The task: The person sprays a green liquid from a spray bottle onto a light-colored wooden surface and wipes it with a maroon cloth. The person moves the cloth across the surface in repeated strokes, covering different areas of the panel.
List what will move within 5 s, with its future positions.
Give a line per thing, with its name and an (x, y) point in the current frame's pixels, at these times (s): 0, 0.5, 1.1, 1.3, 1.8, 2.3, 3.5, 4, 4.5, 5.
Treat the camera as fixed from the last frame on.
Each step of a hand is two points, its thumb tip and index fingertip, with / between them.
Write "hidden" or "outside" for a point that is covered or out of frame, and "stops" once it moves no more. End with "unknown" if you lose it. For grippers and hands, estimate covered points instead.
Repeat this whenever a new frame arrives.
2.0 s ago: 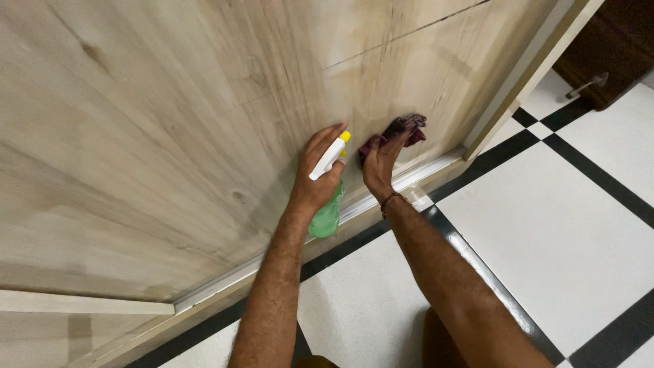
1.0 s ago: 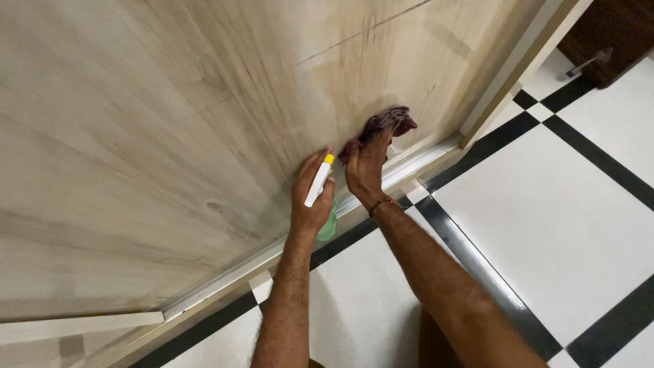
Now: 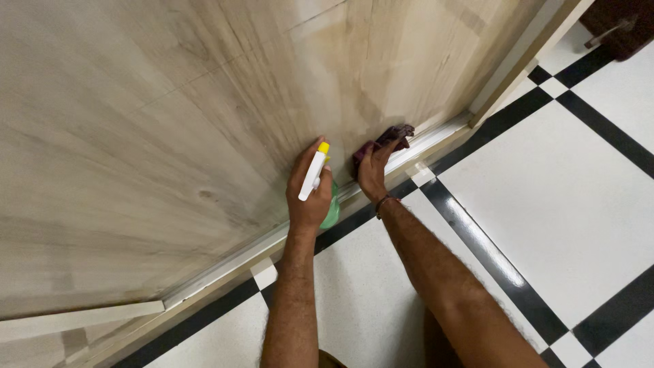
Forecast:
green spray bottle with white and yellow nozzle: (321, 186) (322, 190) (322, 192) (323, 192) (321, 188) (318, 191) (314, 195) (308, 199) (311, 200) (314, 200)
maroon cloth: (384, 145) (383, 155) (381, 158) (383, 157) (370, 170) (364, 173) (358, 123) (357, 122) (353, 123) (359, 98)
left hand: (326, 167)/(321, 139) (327, 172)/(323, 143) (328, 176)/(325, 146) (329, 176)/(326, 149) (326, 171)/(320, 147) (319, 175)/(321, 148) (314, 177)/(319, 155) (317, 176)/(310, 155) (316, 176)/(307, 146) (317, 179)/(309, 147)
right hand: (370, 143)/(396, 137) (375, 148)/(400, 144) (375, 150)/(399, 145) (375, 150)/(397, 143) (373, 156)/(389, 154) (371, 153)/(369, 152) (337, 152)/(340, 128) (337, 152)/(341, 125) (327, 151)/(336, 121) (333, 129)/(346, 92)

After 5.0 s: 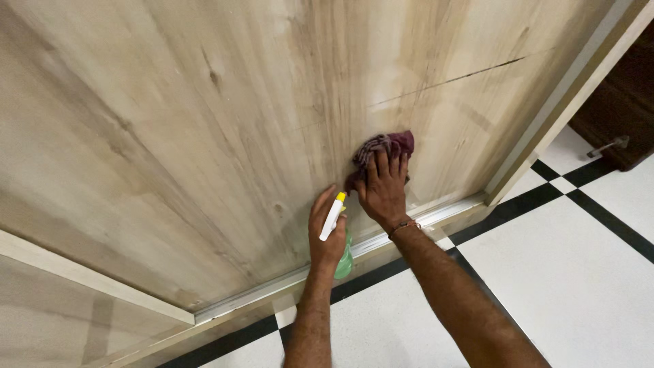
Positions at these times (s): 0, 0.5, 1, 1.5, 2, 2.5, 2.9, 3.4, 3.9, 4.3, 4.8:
green spray bottle with white and yellow nozzle: (337, 235) (338, 236) (336, 239) (337, 237) (326, 238) (317, 239) (310, 240) (298, 243) (296, 244) (291, 246) (287, 248)
maroon cloth: (381, 157) (373, 156) (386, 136) (384, 137) (368, 139) (373, 134) (358, 150) (351, 147) (340, 171) (344, 152) (327, 174)
left hand: (342, 217)/(338, 191) (344, 217)/(341, 196) (340, 220)/(340, 199) (340, 218)/(339, 194) (329, 216)/(327, 191) (317, 220)/(316, 194) (310, 221)/(305, 194) (299, 219)/(291, 197) (298, 222)/(288, 203) (291, 224)/(283, 204) (283, 227)/(273, 208)
right hand: (358, 179)/(372, 153) (351, 181)/(357, 156) (362, 161)/(376, 128) (355, 157)/(381, 125) (343, 171)/(349, 140) (355, 164)/(352, 137) (343, 180)/(333, 159) (336, 177)/(327, 154) (327, 195)/(309, 184) (332, 179)/(316, 160) (312, 199)/(291, 188)

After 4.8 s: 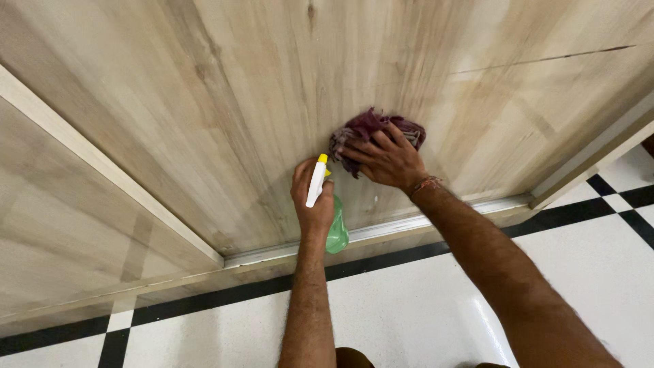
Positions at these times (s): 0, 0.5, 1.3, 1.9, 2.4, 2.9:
green spray bottle with white and yellow nozzle: (327, 203) (318, 208) (308, 214) (314, 216) (318, 216) (315, 227)
maroon cloth: (377, 139) (383, 132) (376, 162) (418, 151) (412, 162) (365, 173)
left hand: (326, 183)/(321, 162) (319, 189)/(313, 168) (309, 196)/(308, 172) (319, 198)/(318, 173) (324, 201)/(326, 179) (319, 208)/(318, 186)
right hand: (356, 162)/(340, 147) (360, 157)/(357, 133) (362, 179)/(342, 173) (393, 165)/(416, 143) (383, 168)/(414, 154) (343, 192)/(338, 175)

